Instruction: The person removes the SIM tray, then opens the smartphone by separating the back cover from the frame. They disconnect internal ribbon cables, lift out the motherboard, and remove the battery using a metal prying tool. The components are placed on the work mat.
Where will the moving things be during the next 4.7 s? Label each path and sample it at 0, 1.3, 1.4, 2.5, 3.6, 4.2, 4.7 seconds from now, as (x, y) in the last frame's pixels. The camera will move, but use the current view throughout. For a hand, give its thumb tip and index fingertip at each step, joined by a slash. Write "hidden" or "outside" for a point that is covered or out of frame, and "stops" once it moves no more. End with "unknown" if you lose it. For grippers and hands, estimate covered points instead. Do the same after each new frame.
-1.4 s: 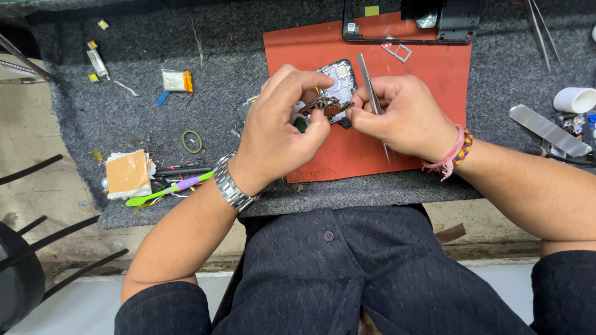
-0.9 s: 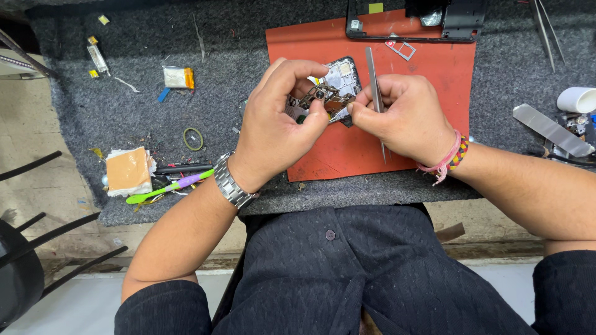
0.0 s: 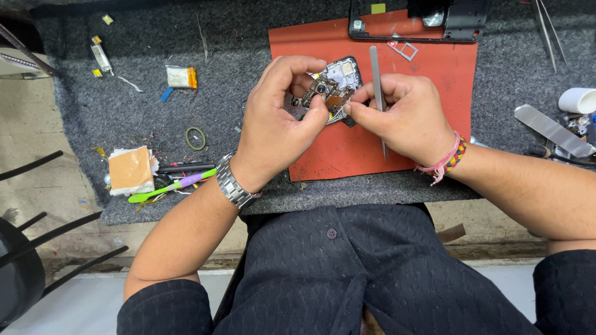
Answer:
phone motherboard: (330, 94) (327, 91) (327, 89) (342, 111) (344, 106) (336, 122) (321, 103)
metal prying tweezers: (378, 98) (369, 104) (366, 104) (396, 111) (403, 89) (388, 100) (365, 110)
left hand: (320, 100)/(319, 66) (318, 100)/(317, 69) (317, 96)/(312, 62) (327, 103)/(337, 75) (302, 73)/(362, 71) (311, 79)/(352, 70) (308, 88)/(320, 48)
right hand: (350, 108)/(354, 105) (350, 122)/(353, 121) (349, 125)/(353, 123) (366, 134)/(365, 116) (371, 101)/(374, 81) (360, 113)/(356, 98) (348, 124)/(339, 122)

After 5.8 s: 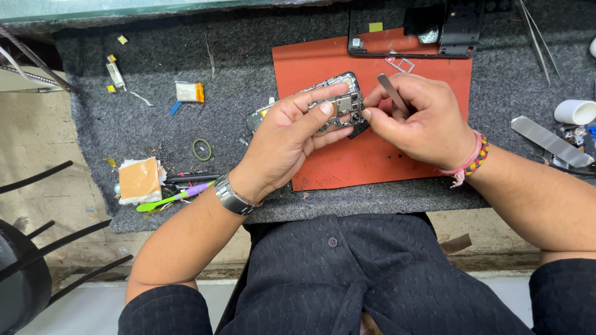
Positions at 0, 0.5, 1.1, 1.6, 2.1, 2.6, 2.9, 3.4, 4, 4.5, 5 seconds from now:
phone motherboard: (337, 111) (337, 111) (339, 111) (334, 103) (309, 88) (325, 100) (338, 110) (341, 109) (352, 110) stops
metal prying tweezers: (396, 98) (387, 102) (385, 100) (385, 103) (388, 91) (390, 89) (392, 96) (396, 91) (402, 87) stops
left hand: (327, 106)/(346, 88) (330, 110)/(348, 88) (333, 112)/(351, 91) (325, 103)/(344, 82) (297, 84)/(312, 63) (315, 95)/(332, 74) (330, 109)/(348, 88) (329, 111)/(344, 78) (331, 119)/(354, 83) (339, 139)/(355, 76) (342, 140)/(357, 75)
right hand: (369, 114)/(372, 104) (365, 120)/(368, 107) (365, 120)/(372, 112) (365, 116)/(367, 102) (368, 109)/(375, 100) (368, 106)/(374, 95) (366, 111)/(373, 94) (367, 109)/(375, 92) (370, 102)/(379, 94) stops

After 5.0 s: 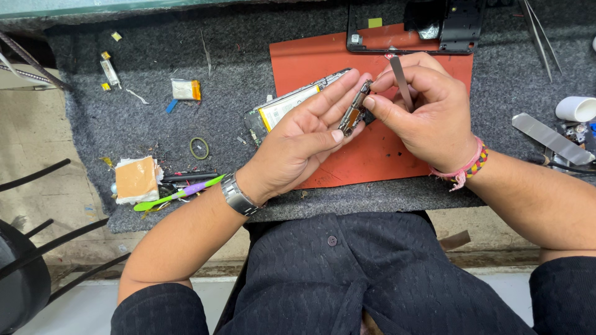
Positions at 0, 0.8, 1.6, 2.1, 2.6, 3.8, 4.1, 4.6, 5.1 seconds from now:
phone motherboard: (354, 109) (355, 110) (348, 100) (328, 85) (335, 88) (327, 89) (331, 91) (348, 101) (348, 109)
metal prying tweezers: (403, 86) (402, 79) (401, 79) (380, 99) (392, 92) (386, 103) (386, 106) (422, 80) (408, 91)
left hand: (341, 138)/(356, 72) (345, 143)/(358, 77) (331, 122)/(344, 67) (310, 105)/(322, 53) (313, 110)/(327, 55) (318, 95)/(331, 63) (321, 100)/(335, 70) (340, 119)/(350, 90) (350, 128)/(360, 93)
right hand: (371, 101)/(377, 89) (369, 101)/(380, 93) (372, 100)/(382, 94) (364, 116)/(367, 104) (366, 110)/(367, 98) (358, 131)/(352, 78) (352, 139)/(351, 79) (381, 100)/(395, 71) (372, 108)/(378, 96)

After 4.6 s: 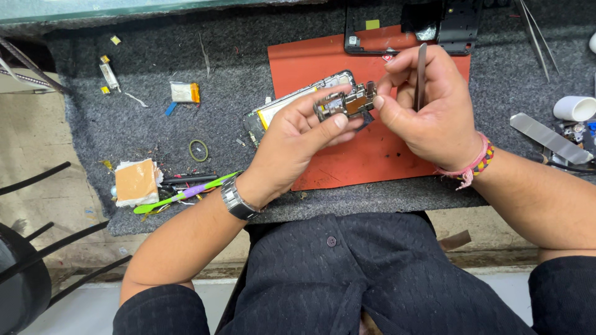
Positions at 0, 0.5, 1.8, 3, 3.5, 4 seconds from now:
phone motherboard: (346, 102) (347, 110) (352, 111) (308, 67) (313, 78) (318, 88)
metal prying tweezers: (420, 81) (407, 92) (407, 88) hidden hidden (370, 107)
left hand: (339, 120)/(349, 91) (349, 129)/(358, 94) (349, 132)/(358, 87) (303, 86)/(316, 61) (310, 88)/(320, 81) (316, 91)/(324, 79)
right hand: (380, 101)/(393, 72) (370, 109)/(377, 97) (371, 107)/(382, 102) unknown

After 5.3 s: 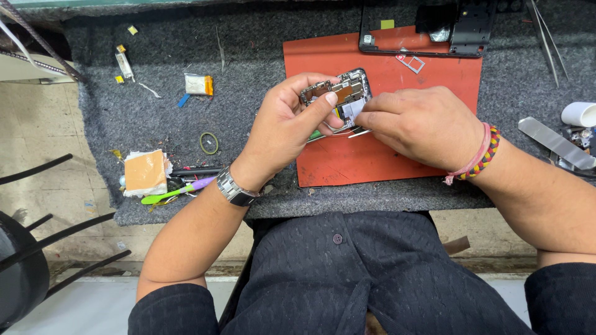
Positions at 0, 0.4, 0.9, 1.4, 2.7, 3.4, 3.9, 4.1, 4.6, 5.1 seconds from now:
phone motherboard: (333, 93) (333, 93) (334, 93) (334, 92) (334, 92) (334, 91) (330, 82) (332, 84) (359, 129) (388, 147)
metal prying tweezers: (363, 132) (362, 130) (363, 131) (368, 123) (368, 133) (373, 126) (386, 112) (391, 106) (406, 89) (414, 124)
left hand: (333, 98)/(340, 84) (333, 98)/(341, 85) (333, 99)/(340, 85) (334, 98)/(341, 84) (333, 96)/(341, 82) (333, 96)/(341, 82) (328, 87)/(337, 72) (327, 89)/(338, 71) (349, 132)/(353, 78) (339, 117)/(329, 64)
right hand: (373, 131)/(362, 120) (373, 131)/(364, 121) (374, 133)/(362, 121) (381, 125)/(372, 116) (386, 130)/(373, 123) (386, 123)/(378, 115) unknown

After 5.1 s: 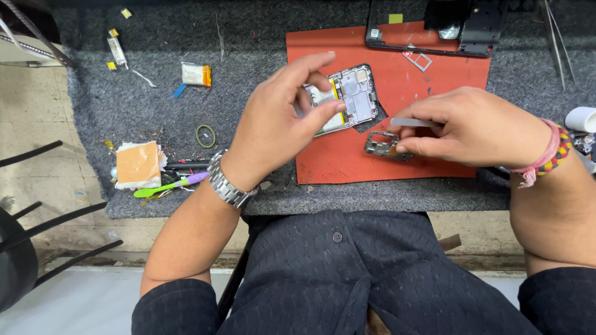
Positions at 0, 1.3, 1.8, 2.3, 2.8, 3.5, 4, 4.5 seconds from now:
phone motherboard: (388, 146) (395, 144) (396, 144) (401, 134) stops
smartphone frame: (331, 102) (325, 92) (342, 129) (323, 101) (335, 112) (334, 117) (341, 129) (315, 116)
phone battery with yellow edges: (319, 107) (317, 106) (333, 140) (336, 122) (345, 130) (344, 136) (349, 144) (362, 132)
metal prying tweezers: (416, 123) (409, 117) (405, 120) (412, 99) (389, 112) (380, 117) (367, 129) (409, 114)
left hand: (340, 113)/(333, 59) (324, 131)/(297, 69) (320, 164)/(350, 98) (296, 95)/(348, 76) (322, 100)/(353, 61) (336, 110)/(349, 64) (368, 146)/(367, 92) (301, 83)/(337, 60)
right hand: (403, 147)/(391, 128) (400, 140)/(388, 117) (398, 148)/(394, 122) (399, 123)/(400, 99) (360, 132)/(373, 115) (353, 135)/(362, 115) (362, 138)/(376, 133) (397, 132)/(404, 140)

